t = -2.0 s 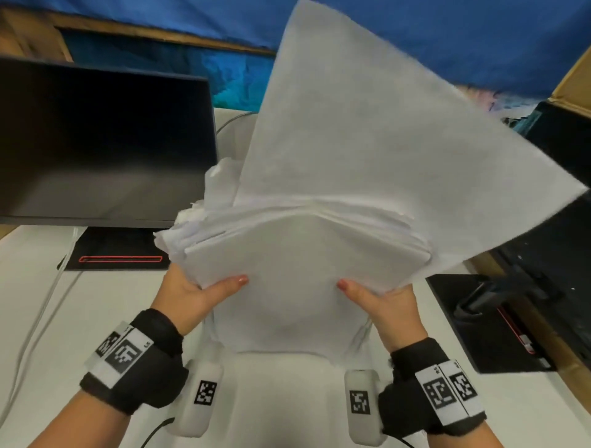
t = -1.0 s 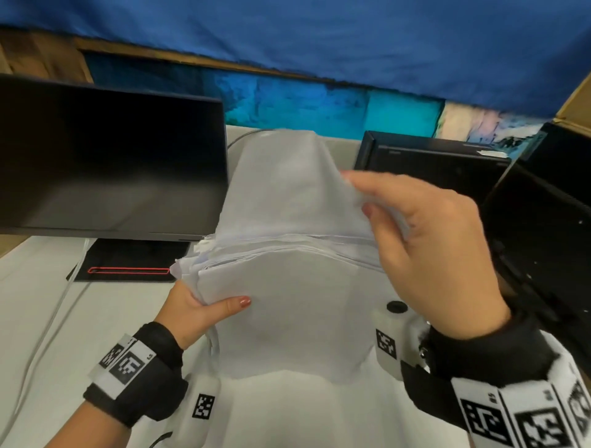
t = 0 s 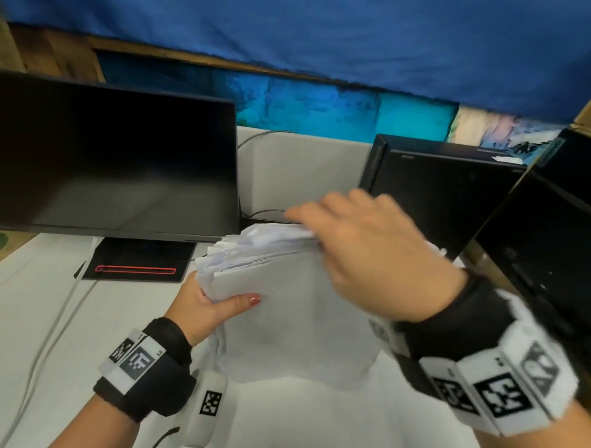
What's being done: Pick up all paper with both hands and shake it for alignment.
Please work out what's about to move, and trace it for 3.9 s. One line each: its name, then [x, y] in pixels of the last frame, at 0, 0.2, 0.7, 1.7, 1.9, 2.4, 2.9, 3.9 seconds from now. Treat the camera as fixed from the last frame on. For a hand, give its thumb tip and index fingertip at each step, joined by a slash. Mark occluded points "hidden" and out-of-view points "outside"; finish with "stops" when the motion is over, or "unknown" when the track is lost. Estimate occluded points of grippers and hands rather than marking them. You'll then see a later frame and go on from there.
stack of white paper: [300, 300] [294, 306] [305, 309] [312, 298] [310, 308] [309, 304] [311, 309] [308, 304]
left hand: [256, 311]/[258, 259] [262, 303]/[264, 260] [266, 319]/[266, 270] [279, 295]/[265, 262] [273, 320]/[257, 264] [265, 315]/[256, 259] [258, 308]/[252, 254] [278, 291]/[259, 258]
right hand: [327, 244]/[289, 215] [287, 260]/[292, 182] [227, 301]/[237, 220] [352, 294]/[370, 269] [388, 269]/[422, 223] [398, 225]/[409, 218] [418, 239]/[418, 235] [352, 301]/[380, 258]

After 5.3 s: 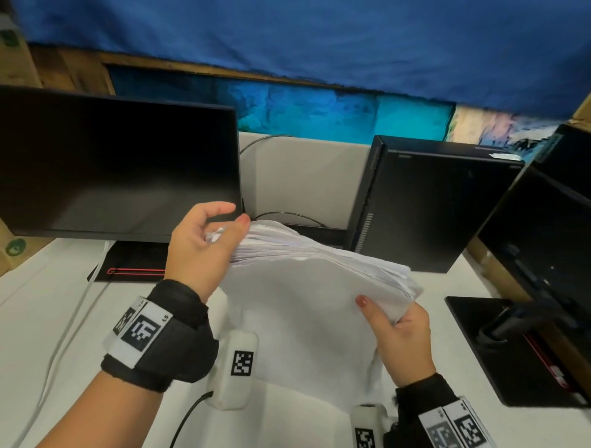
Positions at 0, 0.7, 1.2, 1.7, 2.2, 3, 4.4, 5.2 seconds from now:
stack of white paper: [305, 314] [313, 297] [314, 296] [314, 298] [314, 298] [314, 289] [305, 291] [292, 270]
left hand: [248, 213]/[239, 202] [287, 305]/[259, 255] [276, 298]/[257, 263] [272, 295]/[259, 260] [239, 221]/[220, 207] [239, 208]/[242, 210] [267, 296]/[262, 276] [258, 289]/[249, 273]
right hand: [358, 302]/[363, 287] [351, 304]/[382, 256] [397, 235]/[400, 242] [415, 235]/[413, 228] [401, 234]/[401, 229] [402, 225]/[398, 235] [340, 310]/[349, 301] [352, 340]/[350, 316]

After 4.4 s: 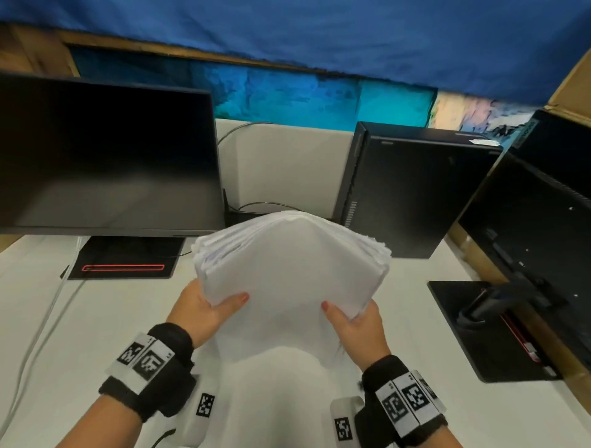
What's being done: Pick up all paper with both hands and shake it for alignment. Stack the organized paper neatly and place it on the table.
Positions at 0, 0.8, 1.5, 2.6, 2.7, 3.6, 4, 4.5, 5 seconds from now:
stack of white paper: [288, 282] [275, 261] [283, 283] [279, 311] [279, 309] [284, 307] [282, 306] [283, 305] [280, 309]
left hand: [249, 288]/[243, 268] [240, 281]/[231, 265] [202, 291]/[197, 275] [178, 280]/[169, 261] [182, 270]/[170, 258] [181, 267]/[182, 262] [186, 265]/[185, 261] [185, 269]/[187, 261] [175, 267]/[185, 258]
right hand: [324, 299]/[333, 290] [336, 328]/[334, 305] [347, 318]/[350, 302] [388, 280]/[401, 271] [385, 272]/[398, 266] [391, 276]/[390, 272] [387, 277]/[382, 272] [386, 285]/[382, 276] [388, 281]/[391, 272]

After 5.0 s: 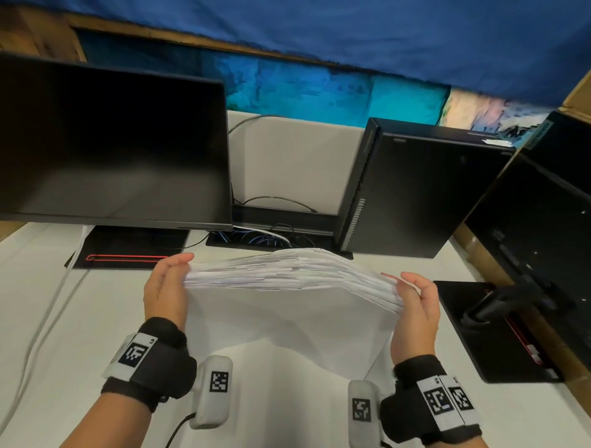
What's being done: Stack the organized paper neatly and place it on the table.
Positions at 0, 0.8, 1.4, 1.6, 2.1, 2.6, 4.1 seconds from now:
stack of white paper: [290, 305] [287, 303] [289, 302] [290, 303] [289, 294] [289, 295] [322, 285]
left hand: [185, 259]/[194, 251] [212, 295]/[207, 280] [202, 256]/[179, 249] [197, 253]/[186, 253] [224, 284]/[207, 249] [224, 309]/[221, 294] [224, 338]/[231, 299]
right hand: [398, 280]/[403, 271] [363, 309]/[370, 293] [383, 268]/[394, 269] [393, 266]/[384, 279] [363, 288]/[390, 261] [358, 314]/[361, 296] [361, 318]/[352, 289]

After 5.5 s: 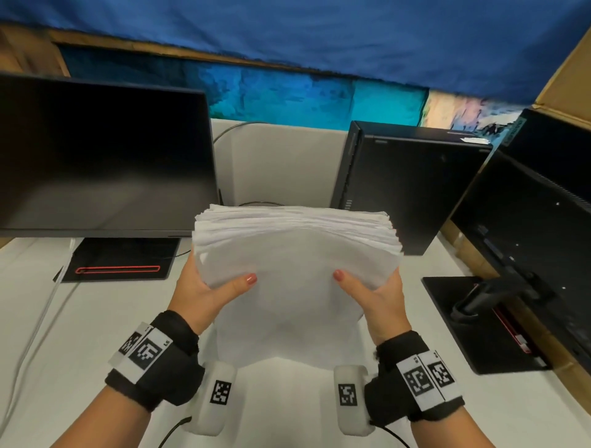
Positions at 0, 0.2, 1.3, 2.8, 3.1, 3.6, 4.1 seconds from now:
stack of white paper: [294, 282] [291, 281] [297, 283] [295, 288] [290, 294] [292, 278] [286, 282]
left hand: [258, 282]/[234, 233] [257, 262]/[241, 240] [224, 225]/[206, 203] [245, 237]/[221, 189] [251, 284]/[244, 267] [244, 295]/[238, 281] [235, 325]/[226, 306]
right hand: [335, 278]/[365, 231] [329, 278]/[341, 259] [378, 240]/[390, 220] [356, 250]/[387, 203] [328, 296]/[335, 276] [325, 302]/[332, 295] [317, 342]/[324, 325]

